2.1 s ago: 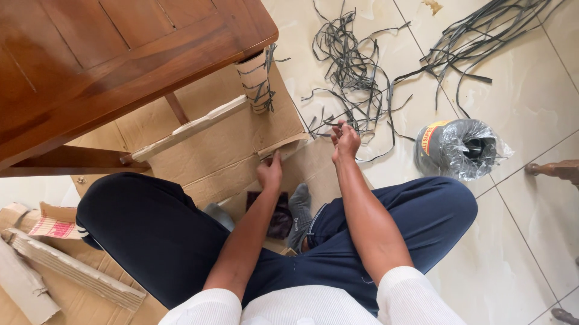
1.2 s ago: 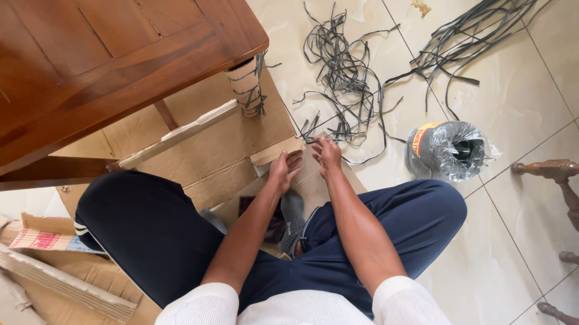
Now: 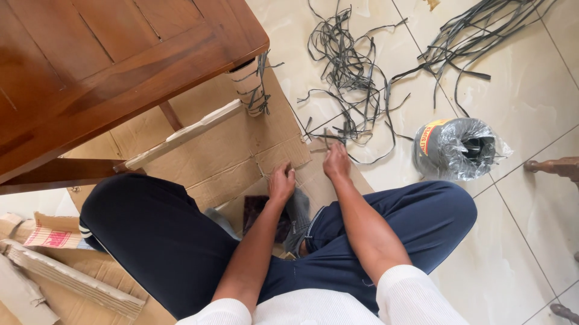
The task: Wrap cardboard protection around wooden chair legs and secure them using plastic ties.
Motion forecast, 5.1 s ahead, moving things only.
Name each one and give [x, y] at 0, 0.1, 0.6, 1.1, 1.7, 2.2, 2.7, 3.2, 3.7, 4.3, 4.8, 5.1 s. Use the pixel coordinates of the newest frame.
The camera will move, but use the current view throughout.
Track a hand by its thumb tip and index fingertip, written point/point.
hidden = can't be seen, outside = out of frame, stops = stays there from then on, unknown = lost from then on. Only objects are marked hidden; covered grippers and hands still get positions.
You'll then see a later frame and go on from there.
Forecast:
dark plastic tie: hidden hidden [331, 143] [357, 132] [380, 117] [289, 144] [256, 140] [237, 148] [243, 150] [254, 146] stops
left hand: [292, 169]/[288, 161] [292, 170]/[288, 162] [296, 171]/[289, 162] [296, 172]/[290, 164] [298, 174]/[292, 164] [292, 146]/[290, 140] [237, 131]/[243, 135] [220, 134]/[222, 135] [240, 142]/[239, 142] [250, 144]/[250, 142] stops
right hand: [328, 150]/[330, 148] [334, 151]/[336, 148] [336, 153]/[336, 152] [366, 119]/[369, 121] [385, 109]/[378, 112] [295, 148]/[295, 144] [284, 152]/[286, 156] [288, 141]/[294, 143] [250, 160]/[248, 155] [258, 153]/[257, 151] stops

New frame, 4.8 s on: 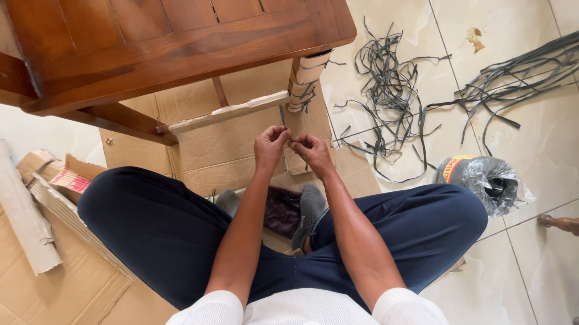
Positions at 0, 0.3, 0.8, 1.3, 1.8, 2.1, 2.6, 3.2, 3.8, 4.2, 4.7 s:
dark plastic tie: [290, 137] [288, 137] [289, 141] [293, 137] [288, 128] [289, 134] [281, 132] [283, 114] [280, 111] [277, 107] [282, 108]
left hand: [288, 130]/[286, 130] [285, 130]/[286, 129] [278, 126]/[279, 128] [277, 109]/[273, 92] [276, 109]/[269, 99] [280, 108]/[272, 95] [281, 91]/[269, 86] [283, 95]/[276, 97] [283, 108]/[283, 103] stops
right hand: [292, 145]/[293, 143] [291, 144]/[289, 143] [291, 141]/[286, 147] [296, 140]/[296, 144] [288, 131]/[288, 134] [290, 119]/[287, 115] [282, 113]/[283, 107] [286, 115]/[288, 114] [286, 119]/[284, 114] [279, 115]/[279, 109] [288, 108]/[290, 107]

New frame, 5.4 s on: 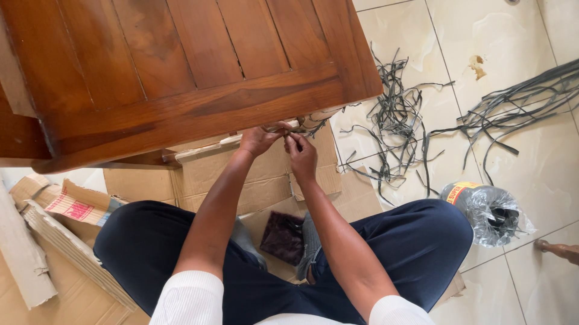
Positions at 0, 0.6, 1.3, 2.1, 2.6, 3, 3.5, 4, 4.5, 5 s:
left hand: [286, 132]/[288, 127] [285, 140]/[285, 131] [278, 127]/[277, 121] [277, 126]/[273, 118] [284, 130]/[283, 127] [282, 129]/[283, 128] [283, 135]/[284, 129] [283, 133]/[282, 130] [283, 133]/[280, 124] [282, 132]/[277, 123]

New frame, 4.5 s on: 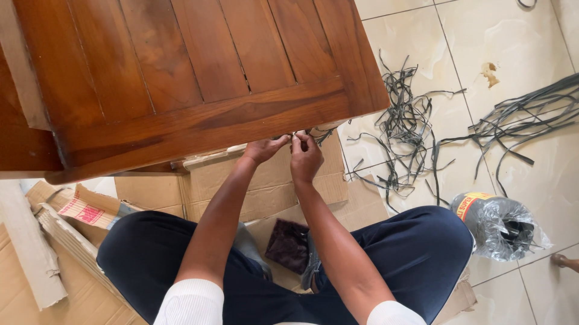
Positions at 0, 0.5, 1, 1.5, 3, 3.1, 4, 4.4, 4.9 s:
left hand: [289, 137]/[285, 128] [288, 137]/[283, 127] [287, 135]/[283, 130] [285, 130]/[285, 127] [286, 127]/[276, 129] [289, 128]/[280, 127] [300, 146]/[294, 127] [331, 189]/[340, 172] [322, 205]/[328, 183]
right hand: [296, 136]/[296, 136] [292, 138]/[293, 133] [292, 138]/[294, 135] [292, 139]/[291, 136] [289, 151]/[289, 152] [290, 152]/[290, 153] [318, 173]/[316, 174] [336, 174]/[334, 175] [377, 175]/[387, 174]

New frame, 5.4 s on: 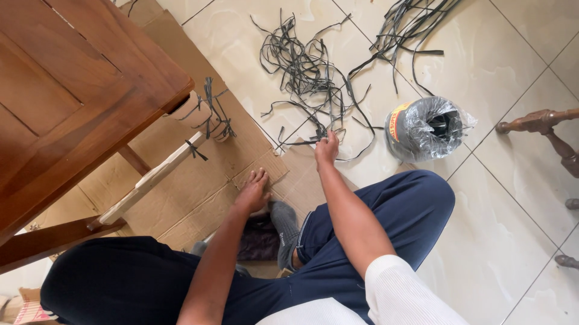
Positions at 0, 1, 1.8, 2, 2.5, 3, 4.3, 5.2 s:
dark plastic tie: [305, 143] [286, 156] [245, 152] [242, 155] [243, 165] [243, 154] [257, 167] [183, 179]
thin dark plastic tie scrap: hidden hidden [268, 158] [279, 154] [281, 158] [279, 148] hidden hidden
left hand: [269, 196]/[267, 173] [266, 171]/[266, 168] [245, 150]/[248, 149] [238, 150]/[242, 148] [234, 147]/[239, 145] [245, 147]/[252, 146] [254, 177]/[256, 178] [148, 163]/[143, 155]
right hand: [324, 138]/[327, 131] [315, 141]/[300, 142] [281, 166]/[283, 171] [304, 154]/[305, 156] [310, 149]/[319, 141] [256, 172]/[251, 163] [268, 142]/[261, 144] [192, 176]/[187, 176]

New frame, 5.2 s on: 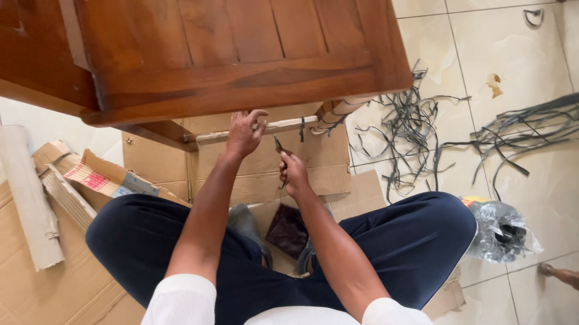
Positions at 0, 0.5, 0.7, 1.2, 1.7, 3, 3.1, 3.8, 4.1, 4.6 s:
dark plastic tie: [280, 152] [269, 153] [269, 154] [271, 140] [269, 135] [270, 134] [269, 132] [273, 135] [272, 136] [274, 143]
left hand: [266, 123]/[265, 115] [266, 121]/[261, 117] [270, 120]/[263, 117] [268, 121]/[264, 120] [270, 130]/[268, 128] [269, 126]/[264, 125] [268, 126]/[264, 125] [271, 126]/[267, 127] [273, 128]/[268, 125] [274, 137]/[274, 134]
right hand: [283, 153]/[277, 150] [272, 138]/[270, 136] [271, 138]/[270, 137] [272, 146]/[268, 144] [275, 145]/[271, 148] [279, 140]/[276, 142] [278, 144]/[279, 138] [274, 143]/[269, 143] [273, 147]/[267, 148] [276, 151]/[278, 152]

